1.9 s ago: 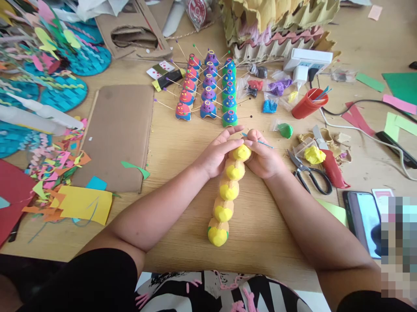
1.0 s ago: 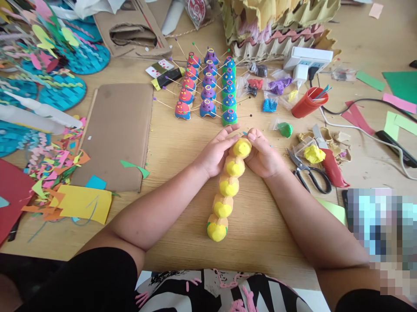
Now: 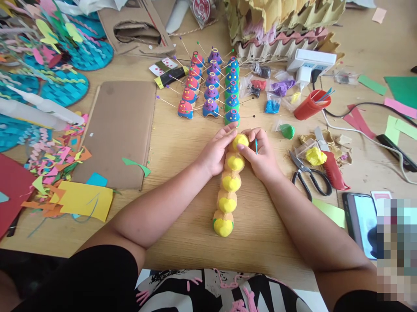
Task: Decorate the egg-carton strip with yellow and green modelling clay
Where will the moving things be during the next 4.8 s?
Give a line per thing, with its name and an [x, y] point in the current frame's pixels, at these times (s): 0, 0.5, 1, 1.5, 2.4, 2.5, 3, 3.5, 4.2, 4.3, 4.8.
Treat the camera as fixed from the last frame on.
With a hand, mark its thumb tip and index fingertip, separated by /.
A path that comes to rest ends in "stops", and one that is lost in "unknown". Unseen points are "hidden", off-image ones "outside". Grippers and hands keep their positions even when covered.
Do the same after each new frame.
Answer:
left hand: [238, 130]/[238, 124] [238, 130]/[238, 123] [239, 131]/[238, 125] [236, 128]/[236, 125] [235, 127]/[232, 116] [235, 127]/[231, 117] [234, 131]/[231, 119] [238, 131]/[233, 119] [241, 132]/[235, 121] [242, 133]/[237, 122] [243, 137]/[238, 122]
right hand: [234, 146]/[251, 142] [238, 143]/[251, 142] [242, 140]/[251, 143] [231, 148]/[246, 135] [239, 141]/[238, 126] [236, 144]/[237, 126] [235, 147]/[236, 130] [236, 145]/[239, 129] [240, 140]/[238, 133] [242, 139]/[238, 131] [243, 141]/[241, 130]

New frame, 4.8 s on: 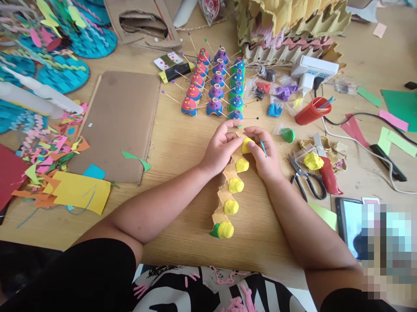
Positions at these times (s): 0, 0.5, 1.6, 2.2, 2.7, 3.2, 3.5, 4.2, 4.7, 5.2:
egg-carton strip with yellow clay: [233, 186] [232, 188] [231, 189] [230, 188] [227, 180] [230, 179] stops
left hand: [246, 138]/[242, 123] [243, 140]/[243, 133] [243, 141]/[240, 138] [242, 140]/[239, 136] [235, 130]/[234, 126] [242, 129]/[238, 129] stops
right hand: [246, 142]/[244, 131] [245, 144]/[245, 138] [242, 145]/[248, 141] [243, 145]/[248, 140] [242, 144]/[246, 130] [242, 145]/[244, 131] [243, 144]/[245, 133] [244, 142]/[245, 129] [244, 140]/[244, 131] [242, 144]/[246, 135]

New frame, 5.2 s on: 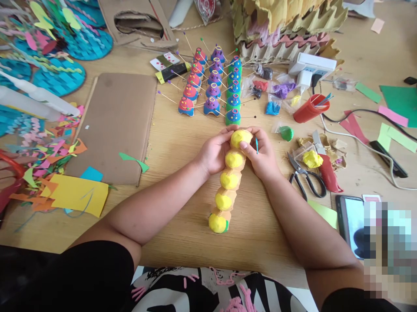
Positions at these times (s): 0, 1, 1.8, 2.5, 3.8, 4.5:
thin blue sculpting tool: [257, 146] [261, 142] [256, 151] [257, 153] [262, 142] [267, 143]
right hand: [239, 143]/[243, 134] [248, 137]/[247, 136] [236, 146]/[238, 132] [239, 145]/[238, 133] [248, 138]/[250, 135] [256, 138]/[258, 142]

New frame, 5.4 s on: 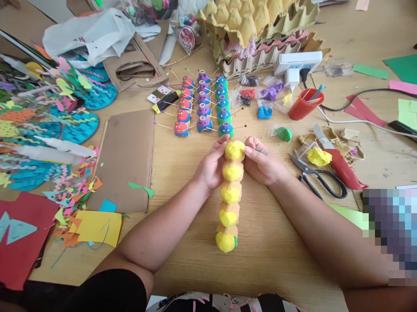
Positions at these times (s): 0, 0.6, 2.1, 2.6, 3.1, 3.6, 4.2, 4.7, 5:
egg-carton strip with yellow clay: [231, 194] [232, 194] [239, 195] [239, 195] [239, 196] [239, 198] [243, 194] stops
thin blue sculpting tool: [260, 151] [260, 153] [261, 152] [261, 153] [259, 151] [261, 153] [263, 152] [269, 152] [267, 150]
left hand: [227, 144]/[227, 138] [227, 142]/[228, 134] [231, 142]/[229, 138] [232, 141]/[229, 137] [233, 142]/[231, 139] stops
right hand: [243, 148]/[252, 150] [240, 150]/[253, 152] [242, 149]/[255, 151] [241, 151]/[254, 151] [240, 150]/[253, 150] [241, 147]/[254, 152] [247, 142]/[255, 148] stops

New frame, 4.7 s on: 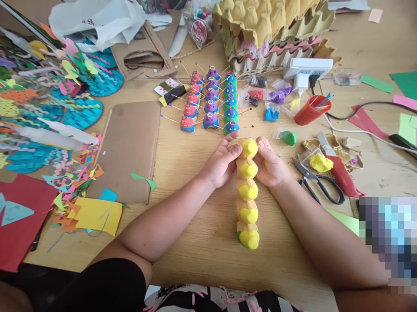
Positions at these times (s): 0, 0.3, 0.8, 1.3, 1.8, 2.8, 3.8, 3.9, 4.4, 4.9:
egg-carton strip with yellow clay: [248, 192] [246, 192] [243, 192] [247, 195] [245, 199] [244, 198] [251, 196] [251, 196] [252, 187] [257, 189]
thin blue sculpting tool: [274, 154] [273, 153] [269, 153] [272, 153] [265, 152] [260, 153] [263, 149] [264, 149] [271, 150] [271, 149]
left hand: [244, 144]/[238, 133] [242, 145]/[237, 135] [241, 144]/[238, 136] [245, 148]/[242, 137] [246, 148]/[242, 140] [244, 142]/[239, 139] [254, 155]/[248, 140] [254, 156]/[248, 140] [249, 152]/[242, 134] [249, 153]/[249, 139]
right hand: [258, 141]/[262, 149] [258, 144]/[263, 149] [255, 148]/[262, 151] [257, 147]/[263, 151] [251, 148]/[260, 152] [246, 154]/[255, 151] [251, 144]/[258, 149] [252, 144]/[258, 149] [255, 141]/[263, 147] [257, 139]/[264, 148]

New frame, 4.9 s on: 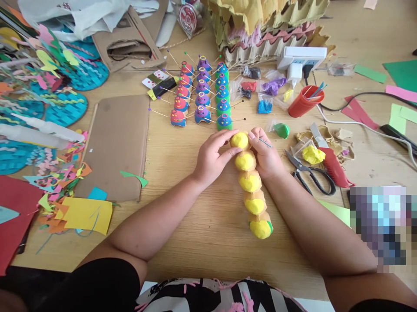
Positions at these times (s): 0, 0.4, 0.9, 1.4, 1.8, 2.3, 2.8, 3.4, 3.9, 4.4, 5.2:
egg-carton strip with yellow clay: [250, 183] [249, 183] [249, 184] [244, 185] [240, 185] [241, 183] [241, 187] [241, 187] [241, 187] [241, 187] [238, 178]
thin blue sculpting tool: [263, 141] [262, 142] [261, 143] [258, 144] [257, 145] [258, 145] [255, 146] [261, 142] [276, 126] hidden hidden
lump of green clay: [281, 130] [281, 130] [281, 130] [281, 130] [281, 130] [281, 130] [281, 130] [281, 130] [275, 129] [268, 128] [253, 168]
left hand: [241, 146]/[241, 131] [243, 149]/[241, 129] [244, 148]/[243, 131] [239, 147]/[241, 130] [233, 140]/[235, 127] [236, 139]/[236, 130] [232, 136]/[239, 138] [225, 133]/[232, 129] [222, 135]/[228, 124] [230, 134]/[232, 126] [229, 155]/[230, 138]
right hand: [248, 131]/[257, 140] [247, 132]/[257, 140] [243, 137]/[255, 141] [242, 137]/[253, 142] [240, 138]/[251, 142] [244, 131]/[253, 142] [246, 130]/[251, 144] [258, 127]/[254, 137] [266, 124]/[268, 112] [267, 129]/[261, 120] [253, 154]/[261, 155]

